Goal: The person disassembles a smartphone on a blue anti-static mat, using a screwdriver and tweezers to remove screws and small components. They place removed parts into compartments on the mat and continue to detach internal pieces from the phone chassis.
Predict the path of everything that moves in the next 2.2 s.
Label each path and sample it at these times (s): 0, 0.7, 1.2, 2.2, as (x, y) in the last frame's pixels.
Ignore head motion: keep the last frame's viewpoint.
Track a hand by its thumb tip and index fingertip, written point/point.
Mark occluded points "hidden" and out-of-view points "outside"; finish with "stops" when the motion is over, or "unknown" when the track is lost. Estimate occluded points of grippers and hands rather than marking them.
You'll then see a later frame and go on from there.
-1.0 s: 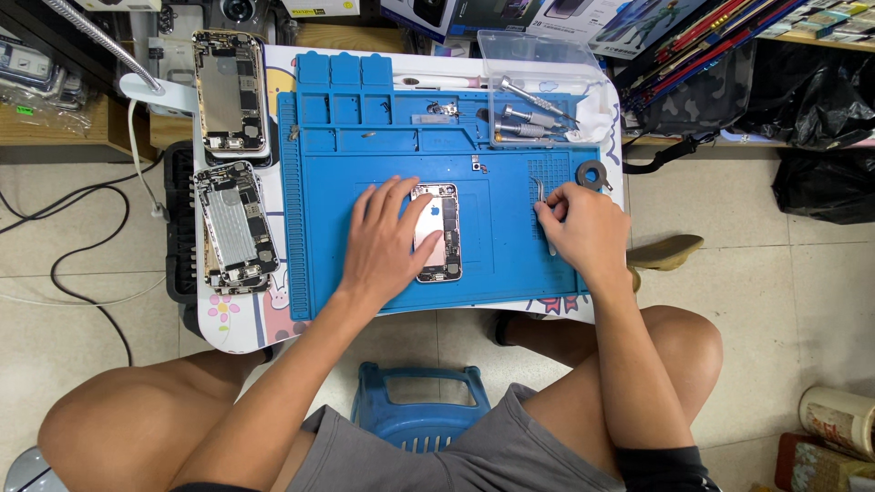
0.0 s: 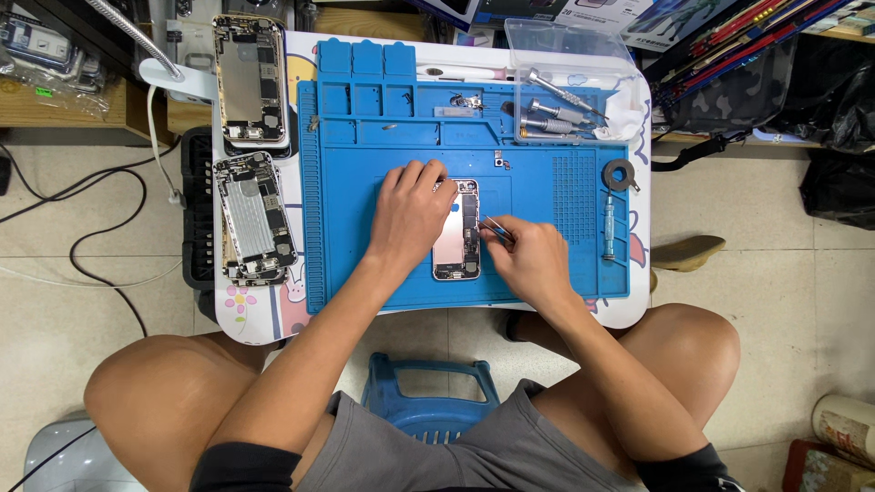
left hand: (453, 191)/(449, 192) (458, 190)/(449, 190) (460, 192)/(451, 193) (457, 235)/(460, 235)

